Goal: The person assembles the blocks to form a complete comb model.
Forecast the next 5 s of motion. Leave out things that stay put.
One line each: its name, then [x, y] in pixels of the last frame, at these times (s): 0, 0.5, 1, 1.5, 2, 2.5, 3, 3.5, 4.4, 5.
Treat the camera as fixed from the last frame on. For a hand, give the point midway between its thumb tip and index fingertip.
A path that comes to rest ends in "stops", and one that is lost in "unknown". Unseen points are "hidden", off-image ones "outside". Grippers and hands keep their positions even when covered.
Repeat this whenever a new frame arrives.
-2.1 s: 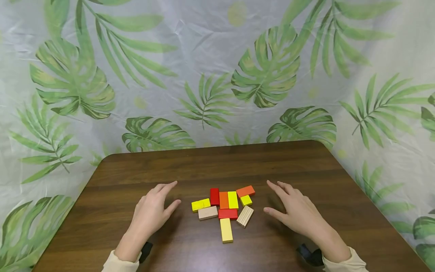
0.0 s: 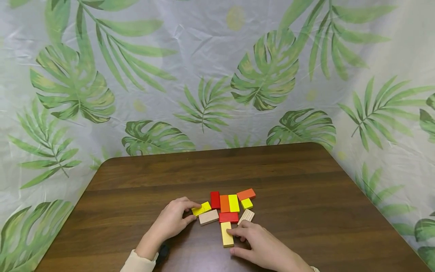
bright yellow rectangular block: [202, 209] [204, 210] [205, 210] [203, 213] [203, 213] [203, 213] [203, 213] [202, 212] [193, 188] [193, 189]
left hand: [204, 212] [207, 214] [208, 215] [207, 217] [207, 210] [208, 211] [210, 213] [207, 211] [199, 189] [196, 188]

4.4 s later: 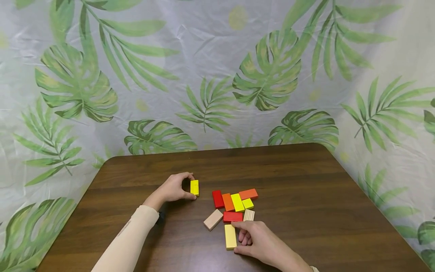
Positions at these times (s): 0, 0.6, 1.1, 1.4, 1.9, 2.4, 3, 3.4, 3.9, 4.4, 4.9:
pale yellow rectangular block: [230, 236] [230, 237] [230, 236] [229, 237] [228, 235] [223, 216] [217, 199] [207, 201] [200, 203] stops
right hand: [236, 237] [235, 237] [236, 238] [236, 239] [235, 236] [231, 217] [224, 200] [215, 201] [208, 203] [205, 201] [204, 201]

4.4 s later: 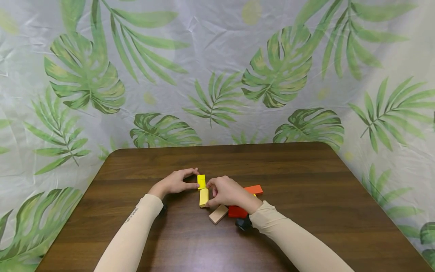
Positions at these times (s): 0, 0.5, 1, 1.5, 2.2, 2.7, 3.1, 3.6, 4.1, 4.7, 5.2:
right hand: [211, 196] [210, 196] [209, 197] [209, 197] [209, 197] [209, 197] [210, 194] [219, 200] [226, 213] stops

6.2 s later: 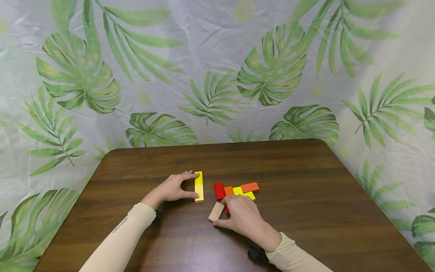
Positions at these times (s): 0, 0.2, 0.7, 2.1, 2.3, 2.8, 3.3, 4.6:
plain beige wooden block: [216, 212] [216, 212] [216, 212] [202, 211] stops
right hand: [223, 213] [224, 214] [224, 213] [209, 209] stops

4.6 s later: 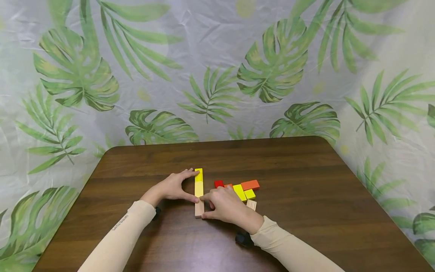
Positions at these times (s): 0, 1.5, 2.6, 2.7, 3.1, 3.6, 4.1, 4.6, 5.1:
right hand: [206, 209] [256, 195] [261, 196] [261, 196] [262, 196] [262, 196] [260, 195] [263, 197] [264, 197]

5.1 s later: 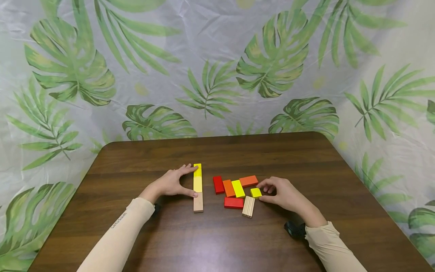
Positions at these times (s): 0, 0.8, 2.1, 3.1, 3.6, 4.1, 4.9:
small yellow square block: [256, 193] [252, 185] [214, 200] [201, 210] [199, 212] [198, 215] [198, 217]
right hand: [263, 193] [259, 186] [223, 201] [209, 210] [206, 212] [207, 215] [206, 217]

